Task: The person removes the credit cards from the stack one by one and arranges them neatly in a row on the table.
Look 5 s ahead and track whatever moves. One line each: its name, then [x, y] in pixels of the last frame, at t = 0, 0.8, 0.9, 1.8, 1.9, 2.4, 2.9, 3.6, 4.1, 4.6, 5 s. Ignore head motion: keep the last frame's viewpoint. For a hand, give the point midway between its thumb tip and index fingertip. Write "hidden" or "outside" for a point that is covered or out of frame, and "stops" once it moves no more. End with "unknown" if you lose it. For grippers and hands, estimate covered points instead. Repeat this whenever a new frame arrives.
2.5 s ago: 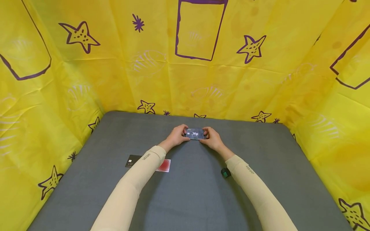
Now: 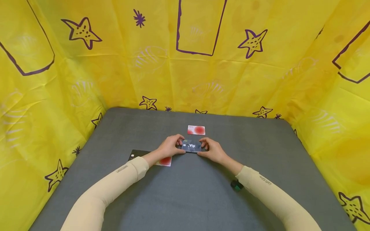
black VIP card: [191, 146] [188, 154] [188, 155] [183, 160] stops
left hand: [183, 147] [179, 156] [178, 157] [173, 162] [173, 162] [173, 162] [173, 162] [173, 162] [174, 162] [179, 158] [183, 155]
right hand: [196, 148] [193, 157] [193, 158] [189, 163] [189, 163] [188, 164] [189, 164] [189, 164] [189, 163] [190, 160] [191, 157]

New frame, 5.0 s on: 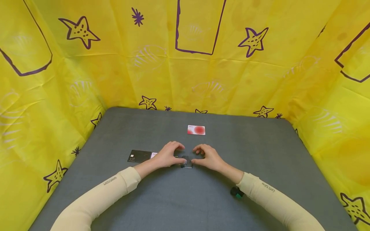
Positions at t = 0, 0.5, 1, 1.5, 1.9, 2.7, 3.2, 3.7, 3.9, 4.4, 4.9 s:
left hand: [183, 156] [188, 150] [188, 142] [188, 137] [187, 133] [187, 131] stops
right hand: [191, 157] [194, 152] [197, 146] [199, 141] [201, 136] [202, 132] stops

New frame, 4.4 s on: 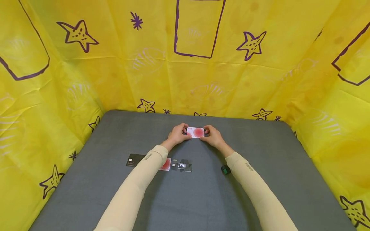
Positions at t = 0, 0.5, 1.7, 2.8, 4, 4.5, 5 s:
red and white card: [195, 132] [195, 132] [196, 136] [198, 143] [201, 158] [203, 162] [204, 165]
left hand: [187, 132] [187, 132] [187, 137] [188, 144] [191, 160] [193, 164] [194, 167]
right hand: [200, 134] [201, 134] [202, 138] [204, 146] [207, 160] [210, 166] [211, 168]

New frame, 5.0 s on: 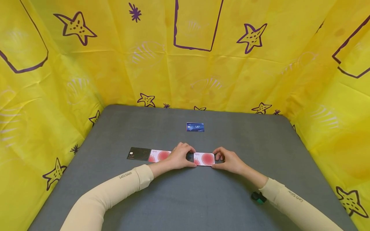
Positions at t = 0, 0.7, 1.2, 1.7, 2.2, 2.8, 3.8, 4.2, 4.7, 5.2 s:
left hand: [194, 161] [193, 162] [193, 161] [193, 161] [193, 161] [192, 158] [187, 149] [187, 144] [186, 139] [186, 135]
right hand: [211, 162] [211, 162] [211, 162] [210, 163] [210, 161] [206, 158] [200, 149] [199, 145] [199, 141] [199, 136]

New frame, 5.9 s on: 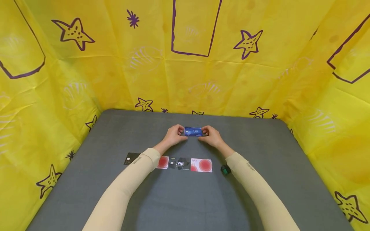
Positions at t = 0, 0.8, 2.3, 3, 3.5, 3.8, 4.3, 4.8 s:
blue VIP card: [193, 132] [193, 132] [193, 131] [193, 131] [193, 131] [193, 132] [193, 134] [195, 139]

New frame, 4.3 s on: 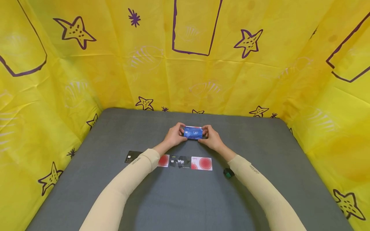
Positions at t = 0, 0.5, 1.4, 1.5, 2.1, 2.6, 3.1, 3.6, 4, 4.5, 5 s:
blue VIP card: [193, 133] [195, 137] [198, 148] [199, 148] [201, 156] [203, 161] [207, 163] [215, 163] [222, 163] stops
left hand: [184, 133] [186, 137] [189, 149] [189, 150] [190, 157] [194, 162] [198, 165] [206, 165] [212, 164] stops
right hand: [198, 135] [201, 139] [205, 150] [205, 151] [207, 158] [211, 163] [214, 166] [222, 166] [228, 165] stops

